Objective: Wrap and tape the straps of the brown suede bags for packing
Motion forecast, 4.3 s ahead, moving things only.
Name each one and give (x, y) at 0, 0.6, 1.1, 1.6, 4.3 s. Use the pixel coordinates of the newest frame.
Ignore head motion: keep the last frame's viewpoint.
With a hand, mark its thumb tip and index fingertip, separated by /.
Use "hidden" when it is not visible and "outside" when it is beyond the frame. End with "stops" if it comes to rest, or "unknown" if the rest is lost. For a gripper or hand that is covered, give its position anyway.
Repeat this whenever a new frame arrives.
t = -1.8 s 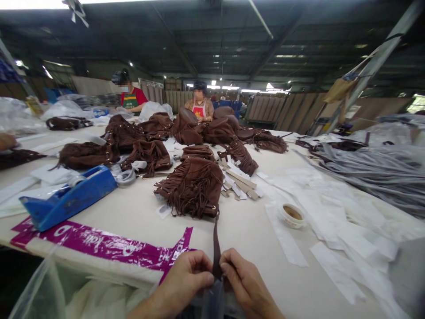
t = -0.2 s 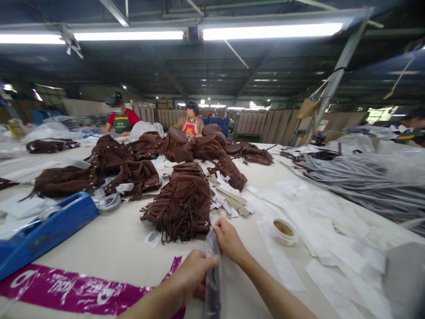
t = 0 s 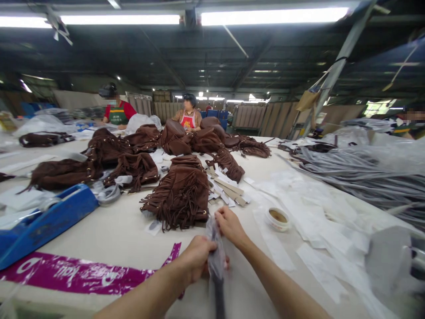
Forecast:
translucent strap sleeve: (216, 264) (238, 242) (248, 210) (223, 200) hidden
left hand: (223, 245)/(222, 246) (228, 220)/(231, 232) (230, 212)/(231, 223) (222, 209)/(225, 215) unknown
right hand: (217, 213)/(218, 217) (246, 261)/(240, 262) (258, 210)/(248, 201) (224, 201)/(217, 192) (219, 182)/(222, 181)

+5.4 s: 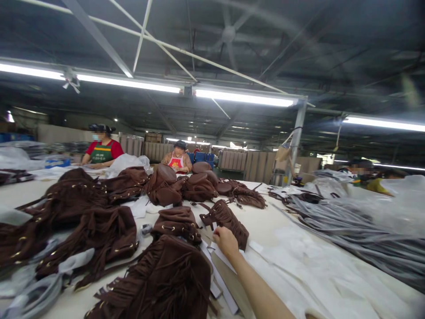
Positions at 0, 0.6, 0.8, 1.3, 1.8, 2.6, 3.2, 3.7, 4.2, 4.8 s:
cardboard strip: (214, 228) (213, 227) (215, 212) (272, 309) outside outside outside outside outside outside
right hand: (213, 237)/(215, 234) (211, 231)/(213, 231) (216, 215)/(216, 217) (246, 289)/(253, 298) outside outside outside outside outside outside

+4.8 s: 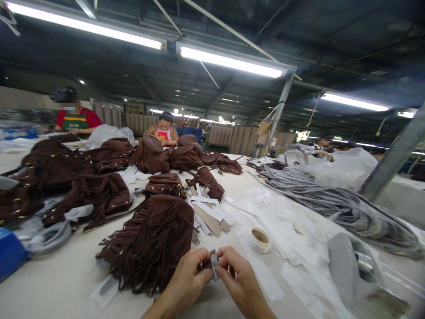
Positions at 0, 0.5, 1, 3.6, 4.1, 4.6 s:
translucent strap sleeve: (212, 265) (211, 271) (212, 273) hidden (217, 259) (214, 253)
cardboard strip: (214, 264) (213, 268) (213, 267) hidden (218, 258) (215, 252)
piece of clear tape: hidden hidden hidden (393, 313) (286, 302) (257, 287)
right hand: (220, 267)/(223, 275) (213, 269)/(219, 274) (215, 264)/(213, 275) (384, 301)/outside (297, 317)/(302, 313) (229, 286)/(237, 283)

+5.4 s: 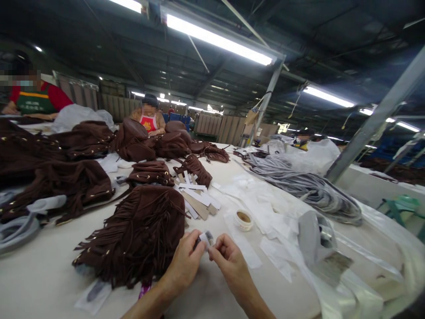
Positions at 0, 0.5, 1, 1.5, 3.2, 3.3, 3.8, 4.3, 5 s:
brown fringed suede bag: (137, 235) (137, 235) (137, 235) (137, 235) (137, 235) (137, 235) (152, 237) (155, 227) (145, 232)
translucent strap sleeve: (205, 240) (206, 241) (208, 241) (205, 240) (222, 287) stops
cardboard strip: (205, 239) (204, 241) (205, 241) (204, 237) (217, 264) (217, 264) hidden hidden hidden
left hand: (204, 241)/(204, 248) (205, 240)/(203, 249) (206, 239)/(206, 247) (204, 237)/(204, 246) (163, 242)/(172, 238) (148, 252)/(156, 245) (101, 283)/(120, 255) (121, 248)/(128, 250) (142, 242)/(140, 238)
right hand: (208, 246)/(217, 253) (208, 248)/(217, 254) (206, 246)/(215, 243) (215, 251)/(213, 262) (234, 280)/(228, 257) (228, 281)/(217, 251) (219, 262)/(213, 260) (189, 250)/(175, 231) (156, 213)/(155, 204)

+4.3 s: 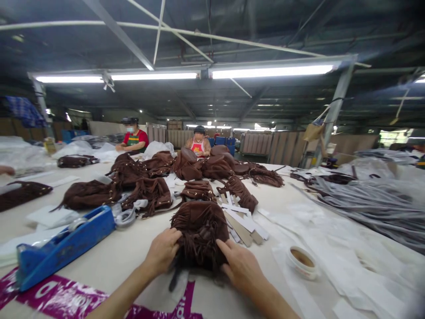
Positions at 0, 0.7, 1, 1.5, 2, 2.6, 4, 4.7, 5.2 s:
brown fringed suede bag: (200, 232) (192, 233) (190, 231) (197, 229) (193, 229) (194, 225) (194, 228) (201, 234) (198, 231)
left hand: (177, 241)/(181, 245) (190, 242)/(189, 238) (171, 223)/(174, 217) (183, 226)/(187, 225) (193, 253)/(193, 252) (195, 234)/(203, 235) (212, 248)/(208, 269) (214, 267)/(206, 267) (206, 274)/(200, 274)
right hand: (228, 265)/(216, 243) (201, 220)/(200, 213) (209, 232)/(215, 217) (218, 219)/(209, 209) (218, 254)/(214, 257) (214, 253)/(211, 255) (209, 257)/(202, 272) (207, 280)/(207, 292) (215, 256)/(208, 244)

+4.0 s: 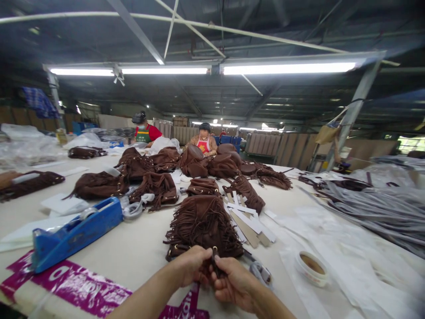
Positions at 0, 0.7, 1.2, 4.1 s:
brown fringed suede bag: (203, 226) (209, 232) (205, 228) (206, 233)
left hand: (220, 247)/(215, 267) (221, 267)/(213, 265) (213, 272)/(206, 272) (211, 254)/(212, 275)
right hand: (216, 256)/(209, 270) (214, 279)/(214, 291) (222, 255)/(214, 243) outside

